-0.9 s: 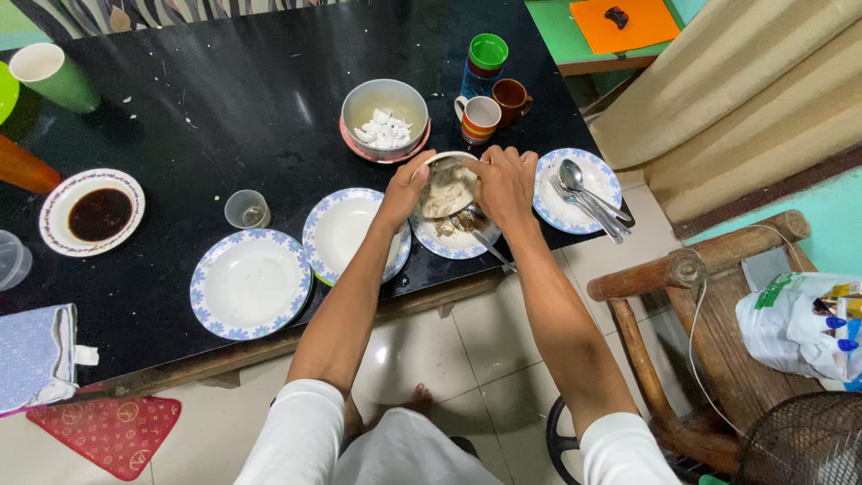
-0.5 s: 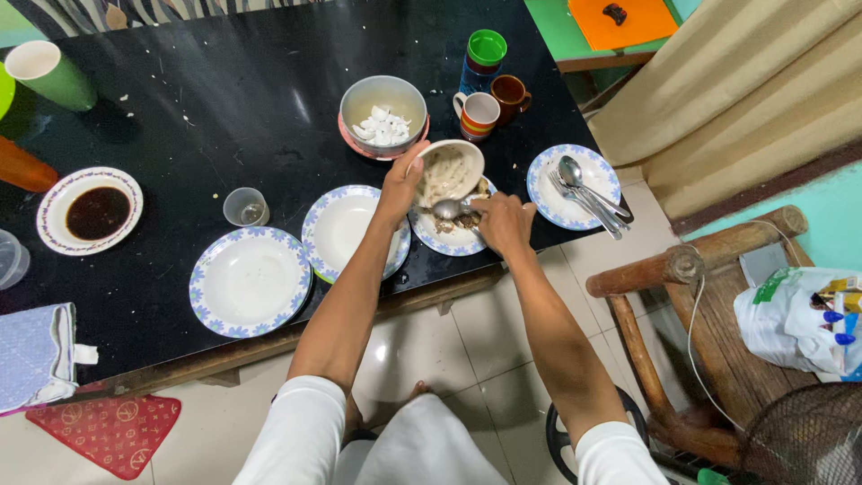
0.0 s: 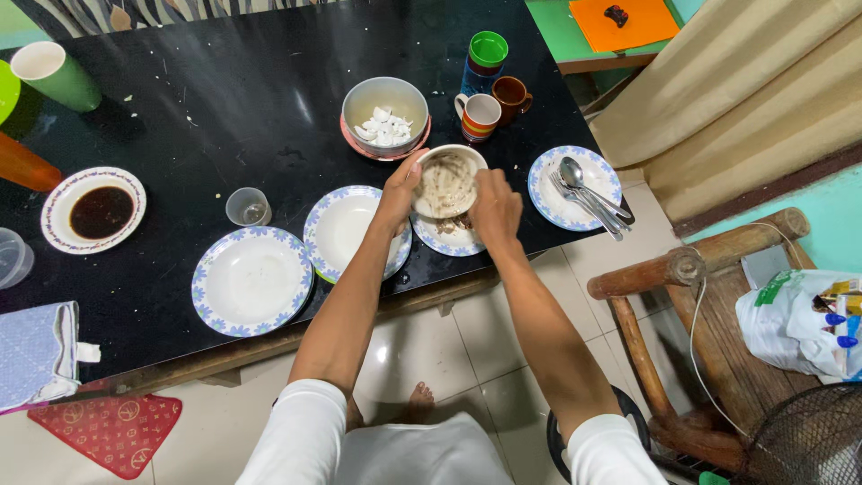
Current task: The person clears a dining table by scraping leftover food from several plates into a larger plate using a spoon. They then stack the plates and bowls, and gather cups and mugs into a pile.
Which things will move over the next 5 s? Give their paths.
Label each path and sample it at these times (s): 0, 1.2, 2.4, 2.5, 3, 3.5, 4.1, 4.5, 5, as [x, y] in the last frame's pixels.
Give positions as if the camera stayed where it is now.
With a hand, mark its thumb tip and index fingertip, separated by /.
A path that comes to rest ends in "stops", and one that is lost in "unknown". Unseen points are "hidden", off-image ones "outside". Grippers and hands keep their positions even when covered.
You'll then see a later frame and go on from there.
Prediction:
small cream bowl: [447, 182] [374, 146] [300, 126] [301, 126] [289, 135] stops
green mug with white inside: [54, 75] [54, 75] [54, 75] [54, 75] [54, 75] [54, 75] [54, 75] [59, 85] [131, 62]
left hand: [419, 163]/[429, 152] [336, 139]/[341, 132] [277, 145]/[286, 140] [282, 147]/[289, 143] [248, 142]/[228, 143] [87, 161]/[63, 161] [67, 97]/[24, 73] [62, 98]/[50, 91] [102, 78]/[95, 66]
right hand: [479, 192]/[476, 181] [444, 167]/[440, 167] [420, 136]/[419, 144] [418, 137]/[420, 145] [356, 125]/[368, 99] [172, 127]/[180, 104] [90, 114]/[112, 88] [100, 111]/[127, 83] [125, 104]/[152, 40]

